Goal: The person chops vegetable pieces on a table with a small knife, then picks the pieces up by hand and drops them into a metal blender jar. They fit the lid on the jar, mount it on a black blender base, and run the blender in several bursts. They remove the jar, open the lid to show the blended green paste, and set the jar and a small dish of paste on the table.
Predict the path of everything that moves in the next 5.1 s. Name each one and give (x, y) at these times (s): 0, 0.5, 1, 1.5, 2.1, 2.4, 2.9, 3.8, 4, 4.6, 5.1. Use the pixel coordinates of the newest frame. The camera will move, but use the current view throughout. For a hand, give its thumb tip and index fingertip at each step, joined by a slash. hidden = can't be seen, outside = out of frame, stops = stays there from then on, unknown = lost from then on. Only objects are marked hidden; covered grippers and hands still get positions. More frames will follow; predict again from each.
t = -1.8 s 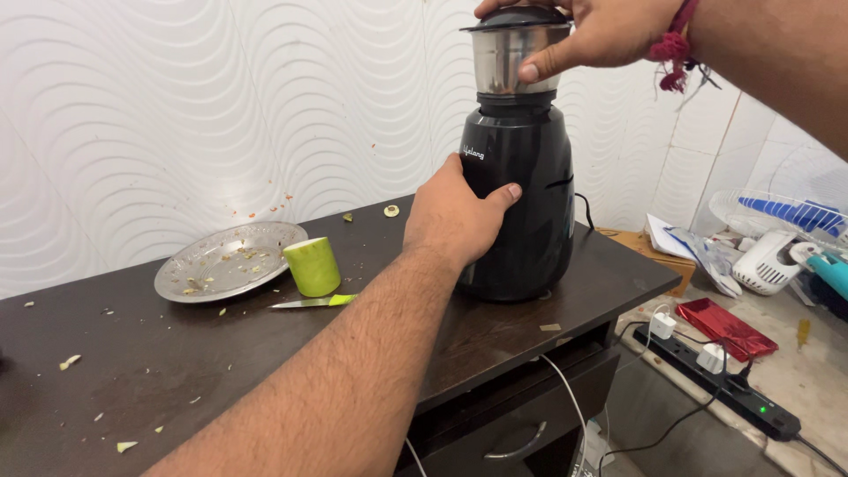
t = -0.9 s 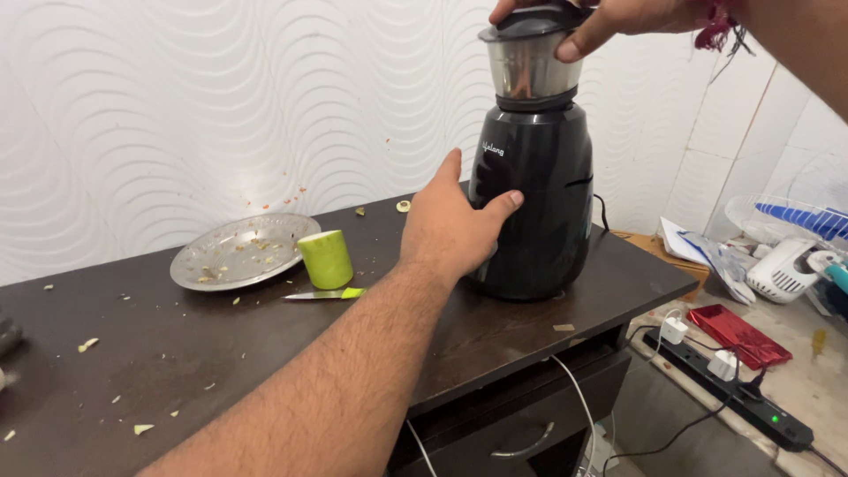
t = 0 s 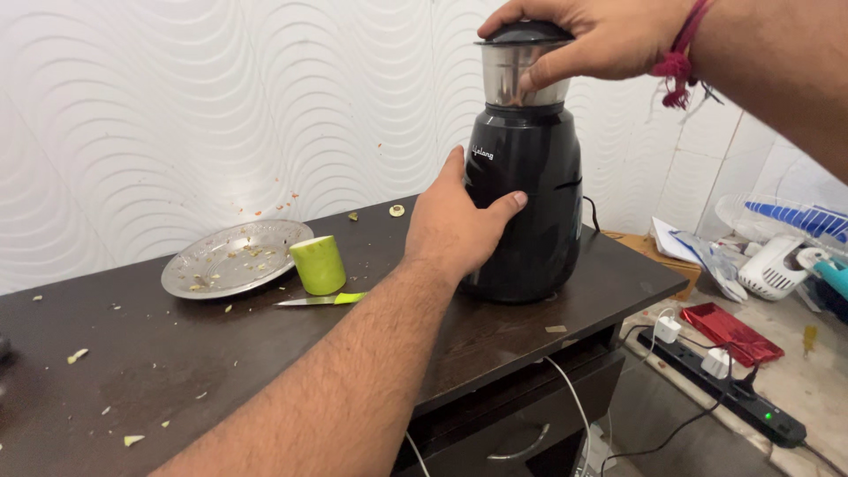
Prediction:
left hand: (520, 199)/(454, 151) (539, 187)/(479, 164) (555, 191)/(486, 158) (565, 193)/(483, 163) (559, 199)/(475, 168) (557, 198)/(471, 167) (564, 198)/(473, 167) (558, 218)/(470, 165) (522, 236)/(452, 171) (466, 251)/(455, 243) (459, 251)/(460, 236)
right hand: (530, 86)/(497, 33) (544, 92)/(488, 28) (542, 100)/(554, 65) (518, 76)/(506, 35) (516, 88)/(502, 46) (508, 77)/(517, 44) (517, 103)/(501, 44) (502, 80)/(508, 43) (505, 78)/(506, 41) (496, 42)/(518, 35) (521, 17)/(505, 27)

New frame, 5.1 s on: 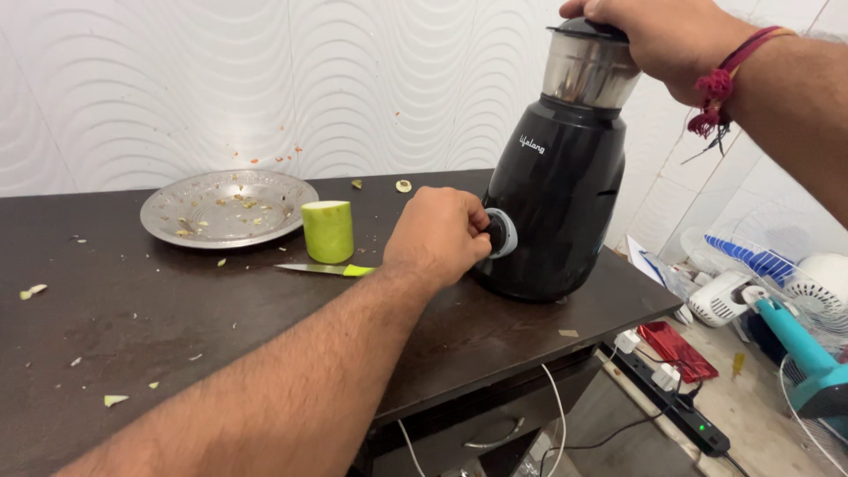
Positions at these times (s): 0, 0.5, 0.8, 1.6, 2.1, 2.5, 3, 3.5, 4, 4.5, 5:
steel blender jar with black lid: (591, 66) (595, 74) (598, 71) (584, 73) (580, 74) (578, 69) (572, 70) (577, 67) stops
black blender speed knob with grey ring: (496, 233) (495, 244) (497, 244) (505, 228) (516, 228) (530, 222) (528, 224) (534, 220) stops
right hand: (591, 9)/(566, 16) (589, 20)/(566, 36) (600, 18)/(576, 36) (588, 16)/(556, 32) (586, 16)/(556, 29) (585, 11)/(553, 23) (570, 16)/(552, 21) (569, 14)/(569, 26) (567, 12)/(562, 18) stops

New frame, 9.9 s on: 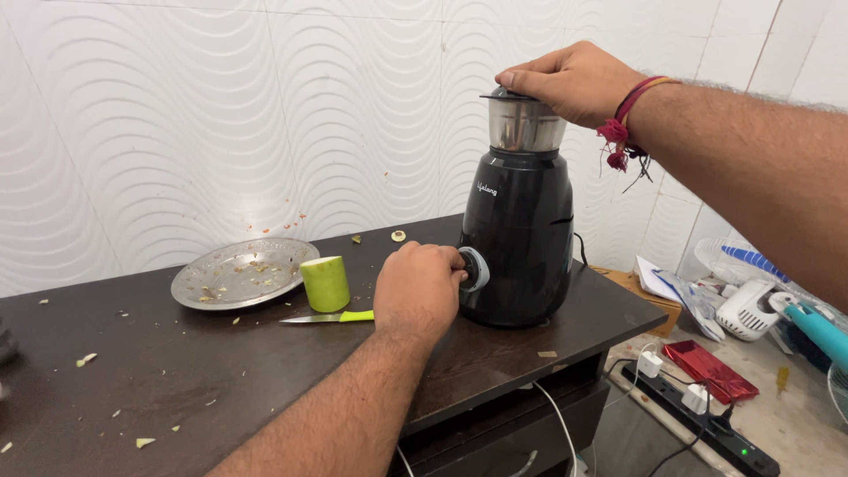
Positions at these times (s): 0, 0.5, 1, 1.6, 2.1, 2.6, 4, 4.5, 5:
left hand: (463, 273)/(456, 269) (412, 231)/(393, 225) (425, 261)/(416, 241) (422, 264)/(420, 247) (418, 258)/(419, 247) (422, 254)/(432, 247) (456, 227)/(448, 157) (482, 183)/(512, 88) (474, 202)/(505, 101)
right hand: (505, 81)/(511, 86) (508, 82)/(510, 81) (505, 85)/(529, 74) (505, 83)/(545, 3) (511, 85)/(566, 35) (519, 89)/(551, 18) (527, 94)/(601, 23) (543, 74)/(578, 42) (526, 97)/(569, 45)

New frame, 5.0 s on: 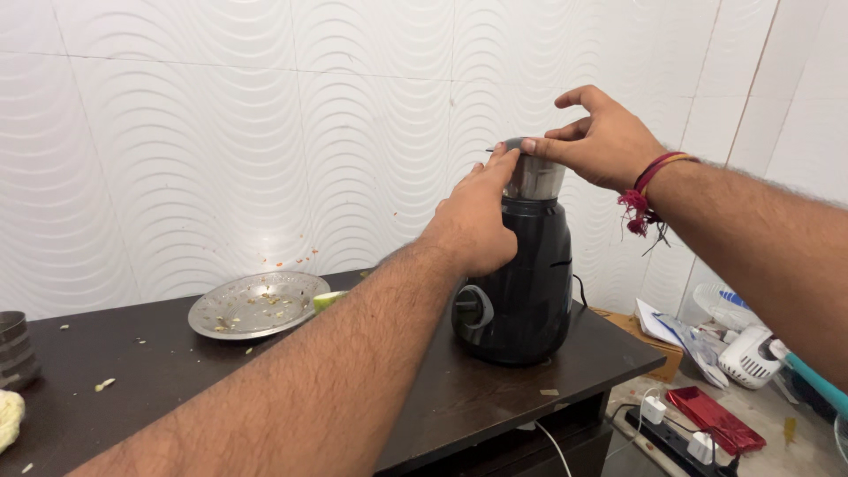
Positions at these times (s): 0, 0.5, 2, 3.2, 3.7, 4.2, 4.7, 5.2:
left hand: (481, 239)/(509, 151) (453, 288)/(455, 265) (469, 303)/(459, 303) (469, 301)/(459, 303) (470, 306)/(461, 303) (466, 303)/(461, 298) (467, 298)/(458, 305) (468, 300)/(459, 305)
right hand: (528, 148)/(566, 104) (530, 145)/(553, 95) (524, 144)/(550, 96) (527, 143)/(550, 93) (524, 143)/(551, 94) (524, 140)/(548, 90) (523, 138)/(556, 87) (525, 137)/(556, 86)

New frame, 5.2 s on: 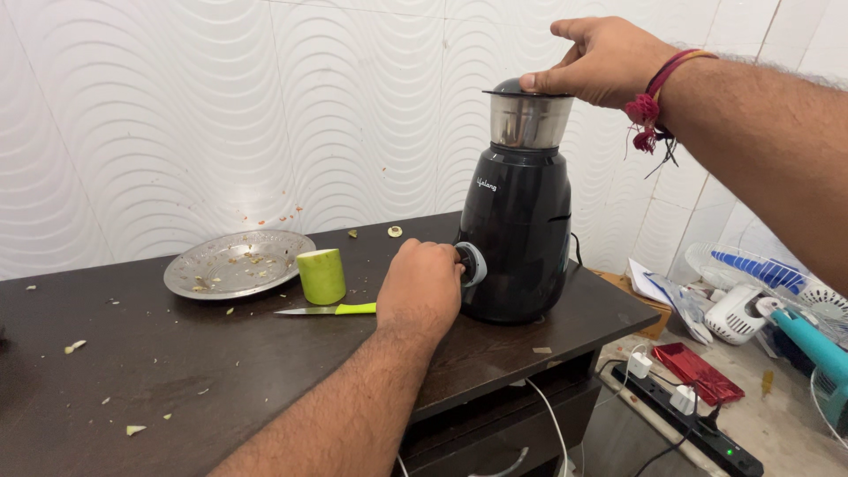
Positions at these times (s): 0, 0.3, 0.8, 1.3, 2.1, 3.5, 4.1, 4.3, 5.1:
right hand: (528, 85)/(565, 26) (529, 86)/(565, 29) (527, 86)/(565, 29) (529, 89)/(567, 33) (530, 88)/(567, 31) (535, 86)/(565, 34) (535, 90)/(565, 41) (534, 87)/(565, 34) (507, 128)/(536, 75)

